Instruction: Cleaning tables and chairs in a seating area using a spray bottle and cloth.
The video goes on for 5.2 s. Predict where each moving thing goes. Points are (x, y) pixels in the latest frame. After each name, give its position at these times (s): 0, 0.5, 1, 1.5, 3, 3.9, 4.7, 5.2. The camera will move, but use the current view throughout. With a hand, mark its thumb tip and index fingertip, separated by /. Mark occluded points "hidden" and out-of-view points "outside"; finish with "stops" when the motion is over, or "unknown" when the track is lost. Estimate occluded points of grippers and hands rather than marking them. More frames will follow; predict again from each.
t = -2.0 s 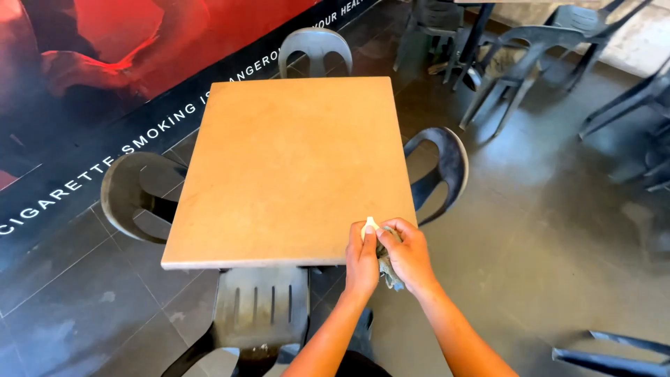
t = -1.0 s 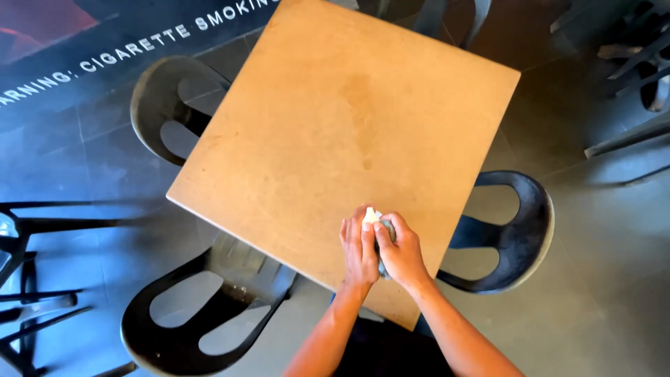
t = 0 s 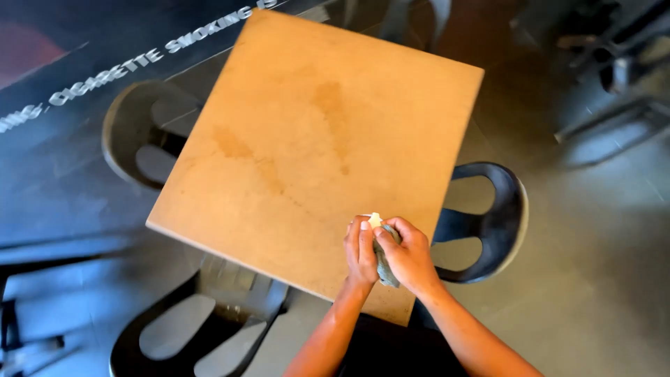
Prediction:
white pump bottle: (373, 226) (497, 315) outside outside hidden hidden hidden hidden
grey-green cleaning cloth: (385, 260) (491, 369) outside outside (416, 349) (329, 194) (237, 232) (196, 221)
left hand: (365, 225)/(376, 225) (514, 326)/(515, 330) outside outside (400, 344)/(398, 331) (324, 230)/(315, 215) (190, 215)/(184, 207) (153, 207)/(141, 200)
right hand: (378, 231)/(380, 231) (515, 342)/(510, 335) outside outside (421, 345)/(419, 337) (318, 214)/(318, 191) (223, 247)/(214, 229) (182, 233)/(169, 217)

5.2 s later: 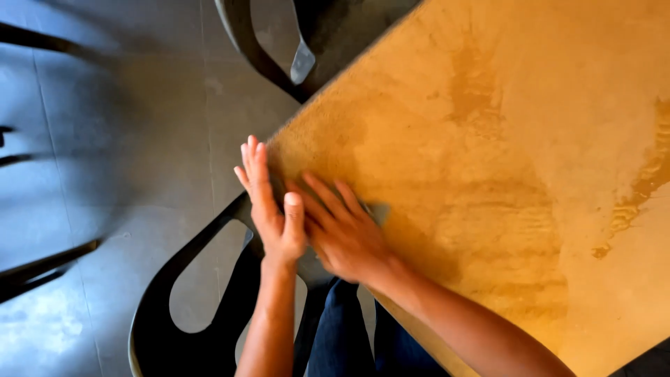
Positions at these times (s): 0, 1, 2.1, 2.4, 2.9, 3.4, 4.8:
grey-green cleaning cloth: (340, 222) (443, 59) (558, 269) outside (573, 354) outside outside
left hand: (298, 194)/(263, 145) (412, 111)/(393, 64) (558, 309)/(558, 268) (560, 340)/(552, 300) outside/(608, 342) (666, 352)/(642, 304) outside
right hand: (304, 226)/(292, 186) (408, 81)/(418, 36) (519, 280)/(555, 262) outside/(469, 364) (554, 367)/(581, 342) (643, 280)/(665, 258) outside

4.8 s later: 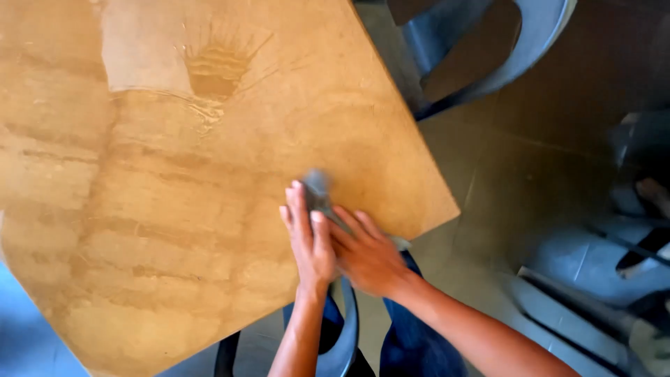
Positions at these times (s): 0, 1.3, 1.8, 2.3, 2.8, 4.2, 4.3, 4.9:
grey-green cleaning cloth: (335, 215) (314, 127) outside outside outside (256, 10) (259, 66) (427, 300)
left hand: (318, 212)/(297, 186) (315, 129)/(283, 109) (353, 51)/(317, 37) outside (264, 20)/(231, 21) (247, 69)/(212, 71) (281, 94)/(245, 94) (482, 323)/(441, 325)
right hand: (337, 252)/(323, 220) (323, 159)/(302, 132) (346, 13)/outside outside outside (270, 55)/(242, 30) (280, 104)/(248, 85) (459, 324)/(429, 325)

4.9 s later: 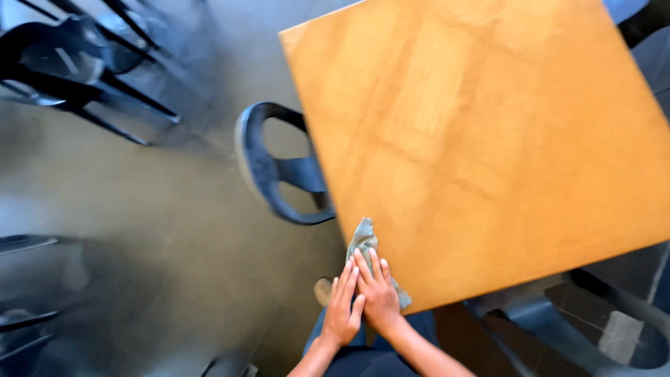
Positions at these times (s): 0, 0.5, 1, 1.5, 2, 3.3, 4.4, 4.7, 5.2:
grey-green cleaning cloth: (370, 257) (177, 281) (86, 230) outside outside outside outside outside outside
left hand: (363, 297)/(354, 268) (147, 311)/(155, 282) (74, 245)/(100, 226) outside outside outside outside outside outside
right hand: (354, 283)/(351, 260) (165, 274)/(174, 267) (66, 238)/(71, 221) outside outside outside outside outside outside

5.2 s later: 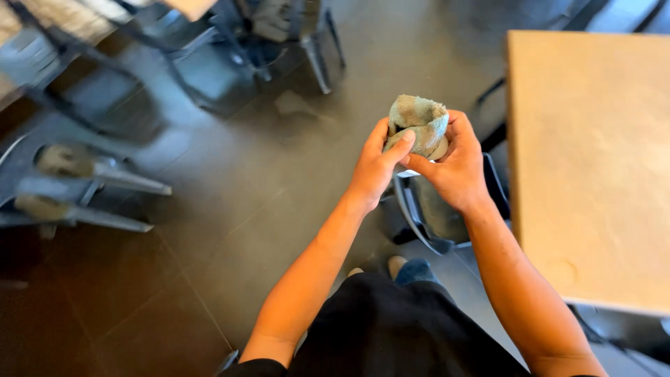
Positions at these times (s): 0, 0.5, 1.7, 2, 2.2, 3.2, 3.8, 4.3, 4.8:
white pump bottle: (421, 161) (258, 131) outside outside outside outside outside outside outside
grey-green cleaning cloth: (418, 125) (230, 83) outside outside outside outside outside outside outside
left hand: (410, 133)/(414, 126) (220, 81)/(226, 80) outside outside outside outside outside outside outside
right hand: (403, 156)/(428, 115) (229, 103)/(226, 72) outside outside outside outside outside outside outside

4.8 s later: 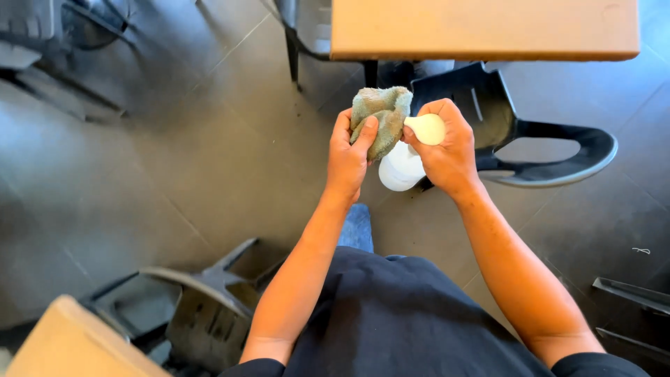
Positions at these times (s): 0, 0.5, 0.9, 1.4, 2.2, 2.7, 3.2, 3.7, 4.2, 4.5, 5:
white pump bottle: (405, 162) (432, 13) outside outside hidden hidden hidden hidden hidden hidden hidden
grey-green cleaning cloth: (379, 119) outside outside outside outside outside outside outside outside outside outside
left hand: (371, 117)/(371, 112) outside outside outside outside outside outside outside outside outside outside
right hand: (403, 128)/(418, 122) outside outside outside outside outside outside outside outside outside outside

